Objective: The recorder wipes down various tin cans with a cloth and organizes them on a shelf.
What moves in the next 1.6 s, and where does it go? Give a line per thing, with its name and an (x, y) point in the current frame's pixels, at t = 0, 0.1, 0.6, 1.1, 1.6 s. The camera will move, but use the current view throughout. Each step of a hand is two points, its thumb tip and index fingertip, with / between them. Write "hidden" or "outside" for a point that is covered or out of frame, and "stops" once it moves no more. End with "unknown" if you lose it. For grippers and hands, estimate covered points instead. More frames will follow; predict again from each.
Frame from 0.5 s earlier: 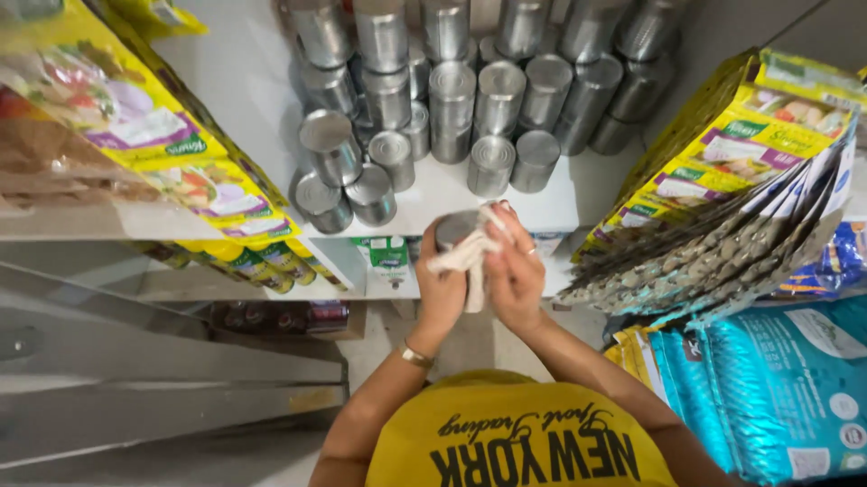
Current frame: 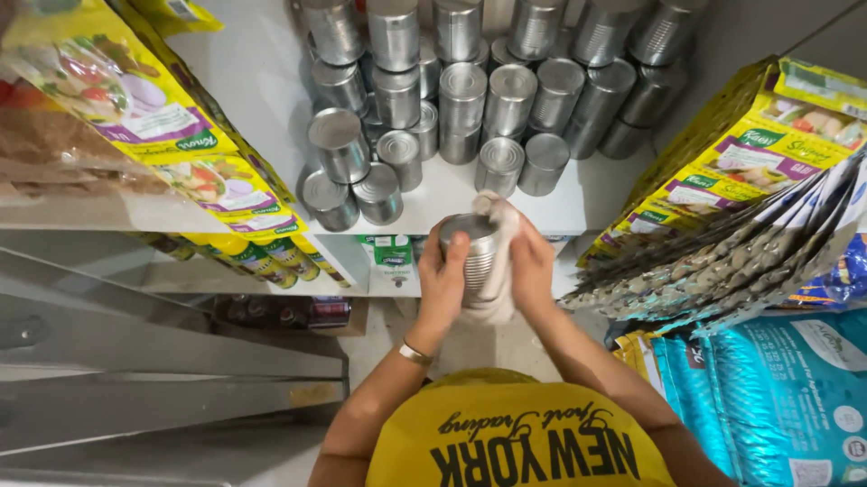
ribbed silver tin can: (471, 254) (481, 259) (460, 238) (460, 244) (474, 243)
off-white cloth: (500, 271) (499, 309) (470, 253) (479, 253) (502, 267)
left hand: (463, 237)/(455, 220) (459, 234)/(469, 226) (461, 229)/(450, 215) (460, 232)/(454, 214) (480, 228)/(451, 217)
right hand: (515, 231)/(504, 213) (518, 225)/(501, 216) (490, 241)/(485, 226) (499, 240)/(496, 215) (519, 221)/(500, 225)

